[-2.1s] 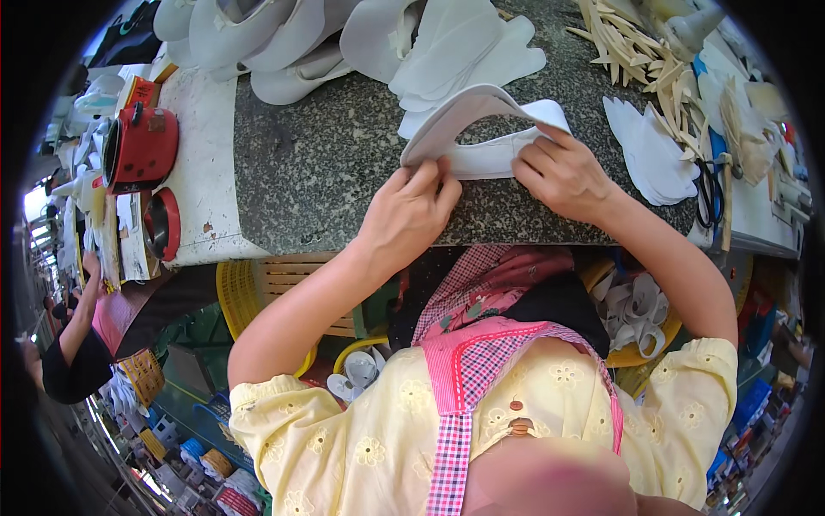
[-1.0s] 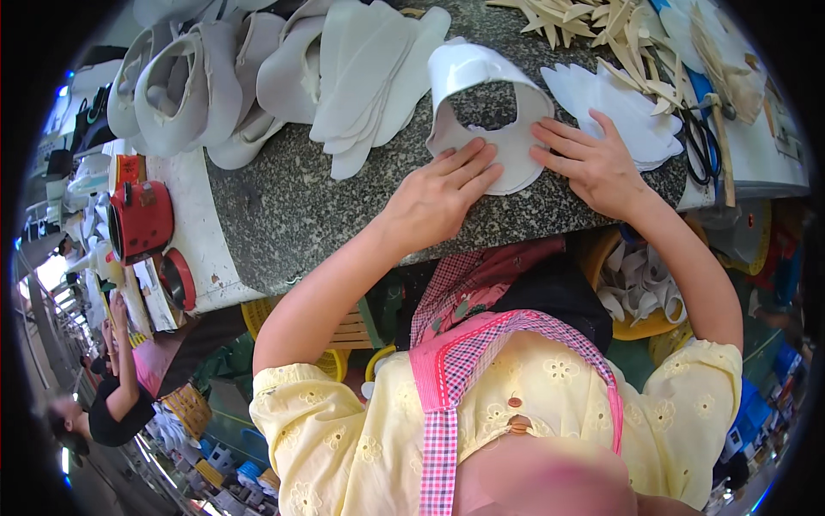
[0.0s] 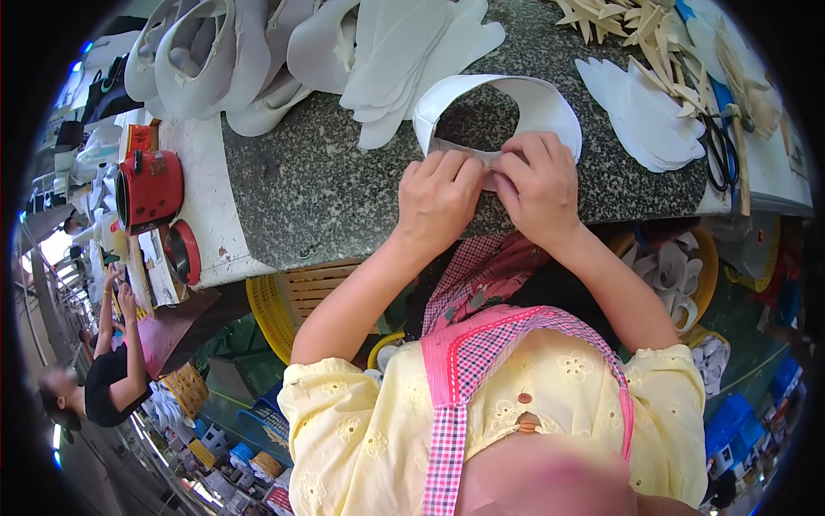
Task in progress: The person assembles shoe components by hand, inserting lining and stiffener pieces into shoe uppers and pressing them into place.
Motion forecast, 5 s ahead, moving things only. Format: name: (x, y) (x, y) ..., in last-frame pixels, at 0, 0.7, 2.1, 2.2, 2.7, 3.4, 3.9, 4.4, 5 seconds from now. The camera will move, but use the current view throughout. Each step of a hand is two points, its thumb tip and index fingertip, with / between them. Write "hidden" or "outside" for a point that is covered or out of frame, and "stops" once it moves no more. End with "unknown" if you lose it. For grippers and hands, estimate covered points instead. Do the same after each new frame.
white shoe upper with rhinestone bow: (498, 126) (494, 128) (490, 144) (490, 146) (495, 134) (528, 173) (506, 85) (511, 114) (512, 117)
left hand: (477, 176)/(477, 169) (463, 153)/(459, 152) (464, 222)/(470, 175) (451, 219)/(464, 176) (474, 191)/(507, 164) (480, 184)/(486, 151) (502, 155)/(502, 103) (504, 168)/(513, 150) (510, 158)/(512, 147)
right hand: (501, 178)/(506, 165) (491, 172)/(480, 149) (517, 214)/(502, 182) (532, 218)/(514, 187) (608, 168)/(601, 131) (598, 177)/(563, 135) (523, 154)/(520, 140) (549, 172)/(539, 154) (553, 185)/(538, 162)

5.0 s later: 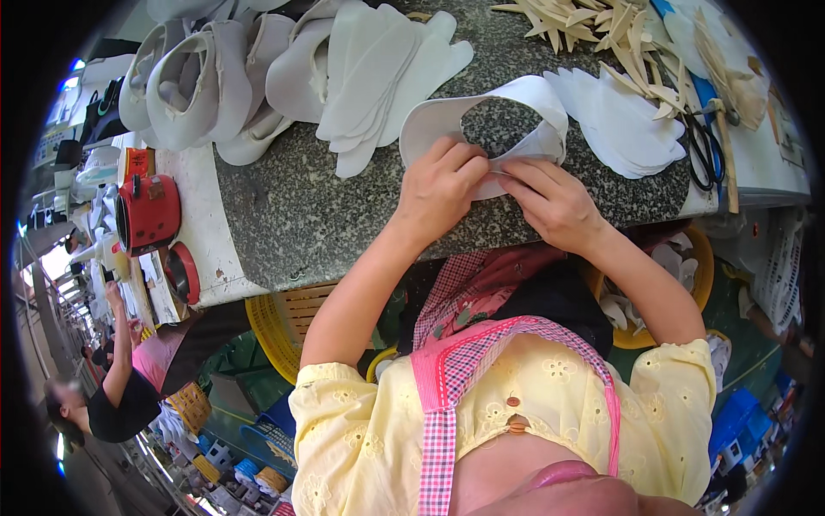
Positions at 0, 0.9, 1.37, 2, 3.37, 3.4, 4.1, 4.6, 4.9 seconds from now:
white shoe upper with rhinestone bow: (485, 135) (484, 135) (476, 129) (504, 258) (539, 200) (542, 196) (527, 170) (533, 180) (523, 171)
left hand: (484, 176)/(485, 165) (492, 234)/(487, 175) (456, 200)/(451, 158) (503, 223)/(498, 216) (523, 252)/(507, 219) (522, 251)/(506, 217) (499, 217)/(494, 187) (511, 236)/(501, 186) (501, 252)/(492, 184)
right hand: (530, 200)/(512, 178) (527, 203)/(508, 170) (528, 177)/(519, 164) (554, 236)/(549, 226) (572, 228)/(562, 151) (570, 229)/(562, 147) (534, 224)/(554, 140) (523, 245)/(556, 149) (536, 232)/(542, 133)

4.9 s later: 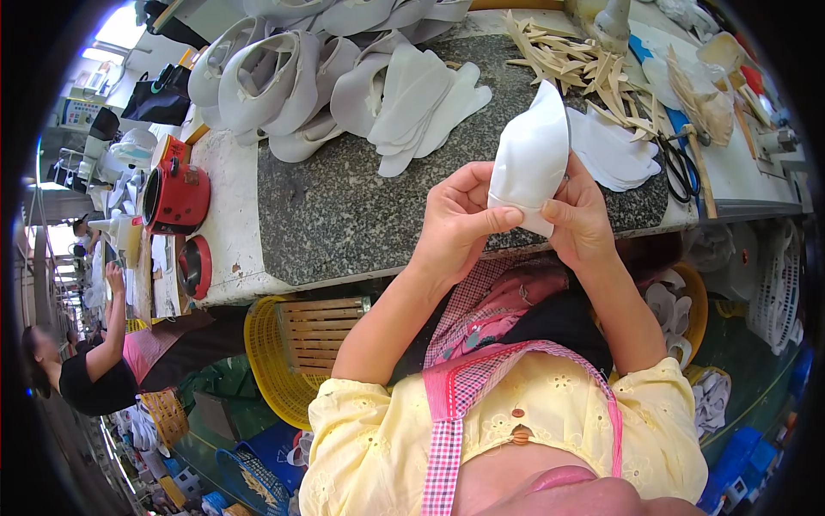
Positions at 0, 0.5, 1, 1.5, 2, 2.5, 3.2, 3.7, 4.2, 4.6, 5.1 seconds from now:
white shoe upper with rhinestone bow: (531, 160) (575, 134) (587, 170) (555, 188) (553, 211) (549, 204) (538, 201) (582, 218) (597, 224) (594, 153) (556, 182)
wooden-handled hammer: (701, 168) (701, 168) (701, 168) (701, 168) (701, 168) (701, 168) (701, 168) (701, 168) (701, 168) (701, 168) (687, 152)
left hand: (518, 215)/(509, 170) (517, 228)/(533, 208) (485, 240)/(500, 226) (496, 230)/(507, 216) (498, 251)/(516, 218) (483, 240)/(502, 214) (482, 234)/(498, 201) (548, 266)/(537, 249) (587, 272)/(588, 227) (568, 227)/(559, 136) (517, 207)/(521, 210)
right hand: (543, 203)/(544, 143) (581, 211)/(546, 157) (546, 252)/(545, 236) (533, 251)/(531, 239) (532, 263)/(533, 253) (529, 260)/(531, 250) (527, 267)/(528, 251) (613, 203)/(602, 191) (626, 188)/(611, 182) (579, 180)/(575, 164) (687, 156)/(696, 154)

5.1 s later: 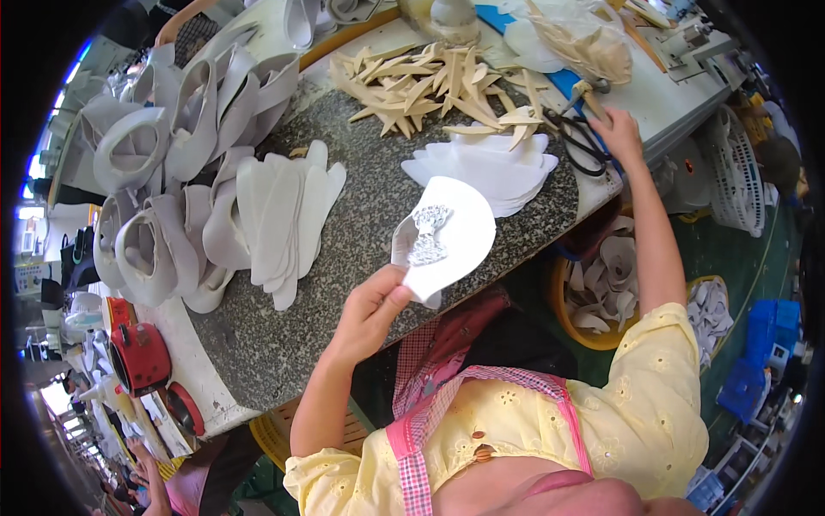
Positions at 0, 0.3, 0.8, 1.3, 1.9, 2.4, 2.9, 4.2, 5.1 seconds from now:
white shoe upper with rhinestone bow: (443, 239) (385, 227) (377, 246) (396, 237) (399, 239) (378, 218) (358, 192) (678, 266) (644, 316)
wooden-handled hammer: (596, 106) (651, 121) (445, 274) (464, 256) (438, 259) (586, 146) (609, 146) (617, 147) (617, 147)
left hand: (409, 287)/(418, 283) (341, 274)/(352, 280) (321, 276)/(344, 279) (337, 273)/(351, 275) (340, 270)/(352, 269) (326, 255)/(352, 263) (318, 238)/(344, 219) (467, 283)/(470, 267) outside
right hand: (597, 111)/(607, 104) (645, 107)/(638, 104) (439, 293)/(428, 280) (438, 288)/(431, 270) (434, 280)/(434, 265) (572, 184)/(575, 169) (537, 133)/(541, 97) (684, 285)/(691, 278) (683, 255)/(682, 241)

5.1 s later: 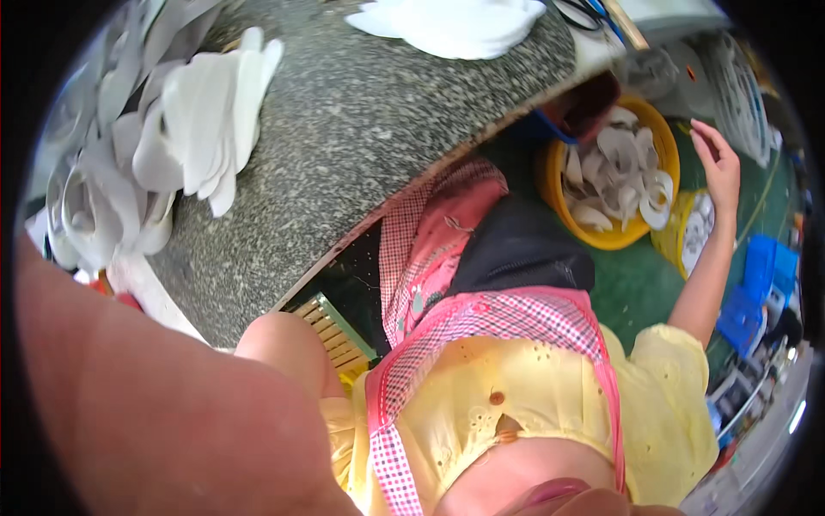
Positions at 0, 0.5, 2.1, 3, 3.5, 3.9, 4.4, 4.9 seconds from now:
right hand: (695, 133)/(692, 118) outside/(483, 497) unknown

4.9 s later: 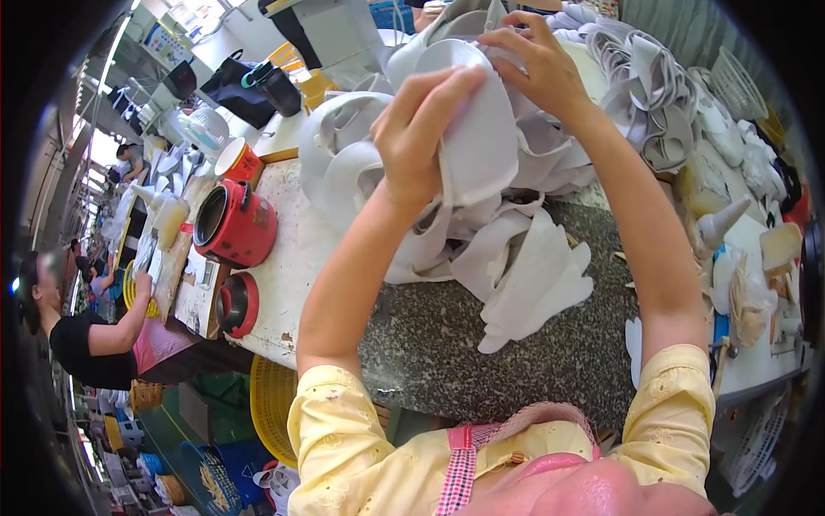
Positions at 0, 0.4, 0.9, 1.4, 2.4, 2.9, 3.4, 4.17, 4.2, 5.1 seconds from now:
pale grey-white shoe upper: (472, 123) (404, 340) (561, 348) (577, 358) stops
thin white stiffener piece: hidden hidden hidden hidden (647, 357) (648, 354) (620, 335) (557, 457) (558, 452) (557, 385)
left hand: (476, 108)/(479, 70) (362, 279)/(318, 244) (530, 328)/(521, 295) (563, 399)/(568, 387) (661, 392)/(670, 376) (657, 384)/(659, 373) (613, 318)/(615, 326) (526, 440)/(524, 436) (524, 443)/(521, 439) (530, 374)/(522, 368)
right hand: (498, 60)/(484, 36) (569, 99)/(564, 64) (571, 383)/(566, 351) (612, 369)/(622, 351) (681, 365)/(693, 349) (676, 378)/(689, 365) (647, 379)/(673, 358) (597, 435)/(607, 434) (597, 441)/(608, 439) (589, 376)/(598, 378)

